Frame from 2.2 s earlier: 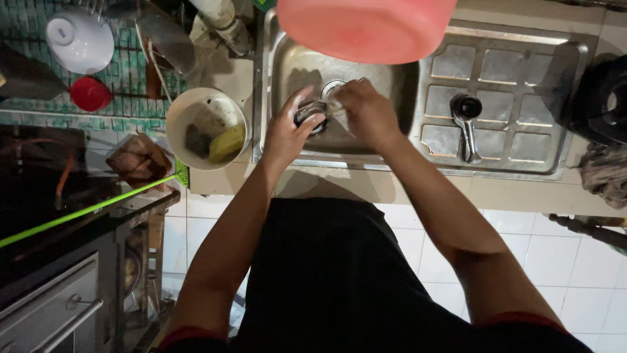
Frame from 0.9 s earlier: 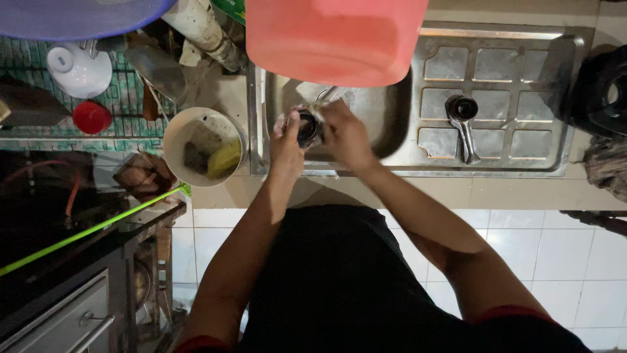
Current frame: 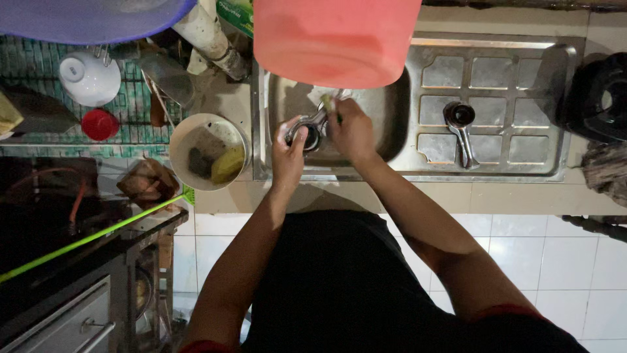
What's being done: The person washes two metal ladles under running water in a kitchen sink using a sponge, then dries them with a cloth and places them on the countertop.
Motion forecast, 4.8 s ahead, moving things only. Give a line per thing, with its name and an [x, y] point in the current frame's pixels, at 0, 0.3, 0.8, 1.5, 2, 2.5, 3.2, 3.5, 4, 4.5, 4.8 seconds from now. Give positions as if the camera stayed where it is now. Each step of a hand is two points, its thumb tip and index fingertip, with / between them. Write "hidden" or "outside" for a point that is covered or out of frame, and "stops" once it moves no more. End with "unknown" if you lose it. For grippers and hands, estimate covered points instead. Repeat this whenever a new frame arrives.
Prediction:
metal ladle-like tool with black round head: [312, 127] [317, 128] [322, 128] [310, 119] [312, 119] [318, 116] [311, 116] [314, 114] [312, 127] [301, 144] [297, 148]
worn yellow-green sponge: [330, 104] [342, 98] [348, 96] [327, 130] [337, 131] [343, 139] [359, 122] [341, 132] [311, 115] [214, 136] [214, 138]
gray steel wool scrubber: [200, 163] [200, 163] [200, 163] [200, 163] [200, 163] [200, 163] [200, 163] [200, 163] [200, 163] [189, 160] [182, 158]
left hand: [305, 129]/[301, 118] [306, 130]/[303, 120] [300, 129]/[304, 122] [291, 120]/[297, 119] [302, 115]/[313, 111] [310, 104]/[323, 101] [300, 108]/[312, 106] [304, 105]/[315, 105] [315, 120]/[324, 119] [302, 140]/[310, 137] [295, 141]/[305, 139]
right hand: [336, 111]/[337, 102] [340, 110]/[342, 109] [345, 114]/[348, 107] [323, 139]/[324, 126] [330, 137]/[331, 128] [343, 137]/[336, 134] [364, 137]/[358, 124] [352, 146]/[343, 137] [311, 128]/[308, 108] [204, 173]/[188, 160] [187, 166]/[175, 149]

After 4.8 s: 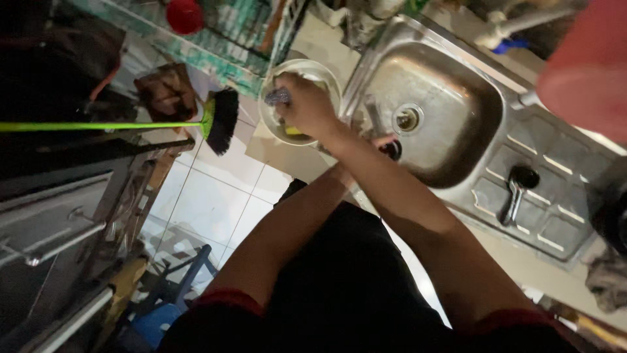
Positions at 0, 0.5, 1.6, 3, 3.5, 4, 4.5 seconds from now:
metal ladle-like tool with black round head: [383, 140] [409, 120] [423, 113] [419, 115] [429, 113] [432, 115] [435, 112]
gray steel wool scrubber: [278, 97] [450, 146] [436, 149] [461, 152] [452, 148] [453, 145] [455, 149]
left hand: [386, 132]/[395, 135] [415, 111]/[421, 115] [430, 106]/[432, 112] [413, 103]/[420, 106] [426, 104]/[429, 109] [429, 104]/[427, 107] [433, 100]/[437, 98]
right hand: [281, 108]/[280, 85] [442, 151]/[456, 139] [442, 162]/[443, 150] [457, 163]/[463, 148] [451, 161]/[457, 147] [444, 159]/[450, 142] [449, 156]/[459, 140]

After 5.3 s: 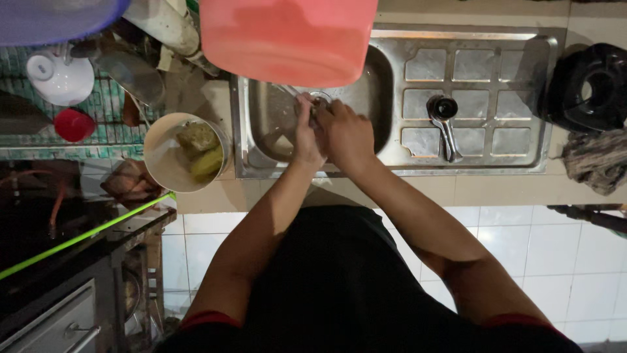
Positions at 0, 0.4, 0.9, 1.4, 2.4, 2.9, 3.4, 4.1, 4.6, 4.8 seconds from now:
metal ladle-like tool with black round head: [312, 102] [289, 101] [297, 110] [302, 113] [328, 138] [323, 144] [321, 141] [305, 148] [299, 140] [298, 143]
gray steel wool scrubber: [318, 113] [328, 134] [344, 123] [336, 136] [330, 114] [333, 110] [335, 106] [313, 126] [313, 134] [307, 140]
left hand: [294, 97]/[309, 100] [262, 90]/[278, 91] [270, 100]/[286, 101] [275, 96]/[297, 100] [310, 110]/[334, 113] [331, 133]/[336, 127] [329, 126]/[307, 98] [303, 105]/[324, 118] [289, 105]/[309, 111] [297, 109]/[314, 109]
right hand: [319, 132]/[317, 116] [331, 146]/[322, 127] [346, 137]/[337, 122] [340, 147]/[329, 133] [344, 122]/[327, 114] [334, 91]/[333, 80] [329, 107]/[326, 101] [315, 134]/[309, 117] [319, 149]/[307, 129] [315, 153]/[303, 141]

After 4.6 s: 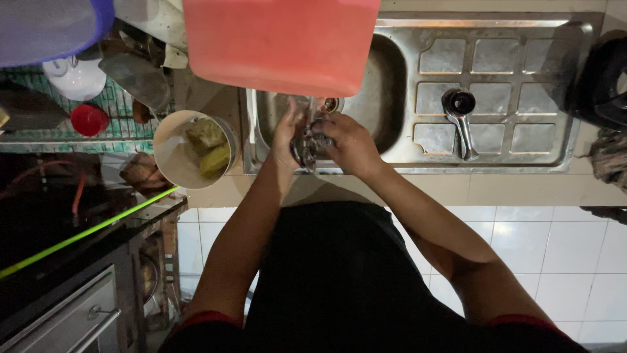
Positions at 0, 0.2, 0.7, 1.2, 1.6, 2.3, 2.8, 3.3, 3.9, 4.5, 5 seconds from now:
metal ladle-like tool with black round head: [307, 139] [305, 142] [314, 154] [315, 154] [314, 148] [320, 145] [321, 145] [324, 148] [329, 146] [322, 144] [327, 147]
gray steel wool scrubber: [319, 135] [313, 141] [312, 144] [317, 139] [322, 142] [326, 130] [329, 126] [339, 119] [346, 127] [345, 136] [359, 97]
left hand: [296, 104]/[317, 110] [304, 108]/[322, 108] [316, 111]/[331, 115] [316, 109]/[328, 120] [316, 108]/[330, 118] [317, 113]/[330, 119] [317, 109]/[330, 115] [320, 109]/[339, 116] [326, 112]/[342, 109] [318, 110]/[334, 111] [327, 118]/[335, 115]
right hand: [326, 150]/[313, 131] [321, 155]/[309, 143] [329, 157]/[316, 143] [327, 154]/[315, 141] [326, 147]/[316, 133] [328, 149]/[318, 132] [327, 144]/[318, 131] [340, 124]/[335, 107] [342, 127]/[340, 114] [337, 138]/[335, 123] [339, 97]/[342, 78]

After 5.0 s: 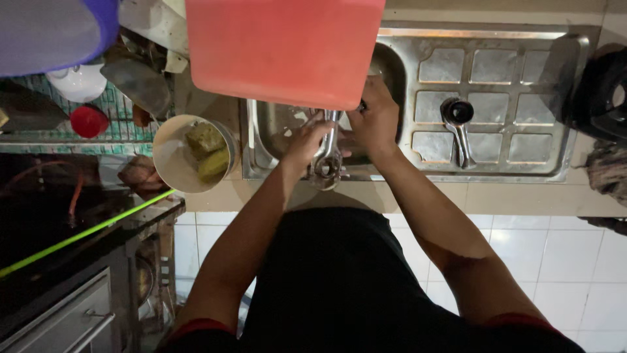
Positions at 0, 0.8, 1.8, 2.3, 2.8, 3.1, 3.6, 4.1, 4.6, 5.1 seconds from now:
metal ladle-like tool with black round head: [327, 155] [325, 162] [329, 144] [314, 144] [314, 141] [315, 140] [331, 149] [334, 153] [297, 161] [302, 166]
gray steel wool scrubber: [360, 107] [336, 126] [329, 168] [359, 163] [339, 166] [356, 145] [341, 139] [352, 118] [354, 128] [316, 128]
left hand: [328, 126]/[336, 123] [312, 112]/[336, 118] [322, 114]/[332, 119] [297, 105]/[312, 108] [293, 102]/[309, 106] [289, 105]/[315, 111] [318, 111]/[313, 106] [322, 113]/[323, 106] [292, 107]/[311, 126] [304, 109]/[322, 101]
right hand: [340, 107]/[344, 88] [339, 139]/[334, 120] [329, 170]/[322, 157] [349, 172]/[340, 158] [345, 176]/[340, 161] [349, 145]/[348, 140] [342, 147]/[339, 137] [346, 122]/[347, 111] [335, 129]/[337, 121] [324, 149]/[306, 138]

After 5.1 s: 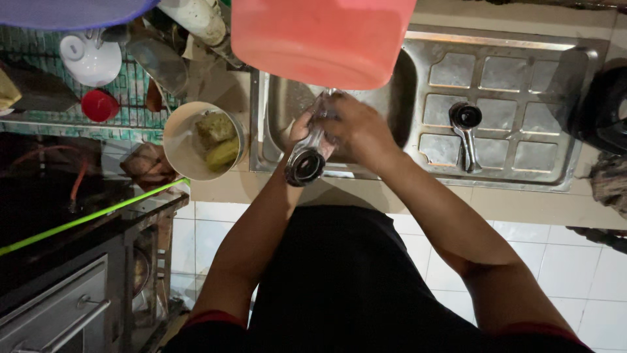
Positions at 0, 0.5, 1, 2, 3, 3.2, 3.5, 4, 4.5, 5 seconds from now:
metal ladle-like tool with black round head: [311, 155] [319, 167] [325, 160] [318, 116] [326, 112] [321, 113] [318, 119] [316, 132] [334, 144] [324, 162]
gray steel wool scrubber: [328, 116] [307, 142] [316, 130] [324, 138] [344, 145] [356, 146] [369, 147] [353, 143] [356, 128] [270, 125]
left hand: [316, 98]/[335, 91] [328, 120]/[345, 115] [330, 120]/[344, 124] [302, 79]/[313, 85] [270, 79]/[293, 82] [273, 88]/[294, 89] [281, 80]/[300, 81] [302, 76]/[316, 85] [327, 85]/[348, 94] [307, 105]/[321, 106]
right hand: [335, 137]/[318, 125] [331, 154]/[306, 152] [336, 151]/[313, 145] [339, 159]/[323, 146] [340, 156]/[338, 137] [350, 148]/[347, 132] [356, 152]/[357, 136] [355, 156]/[344, 142] [355, 136]/[347, 119] [258, 131]/[246, 112]

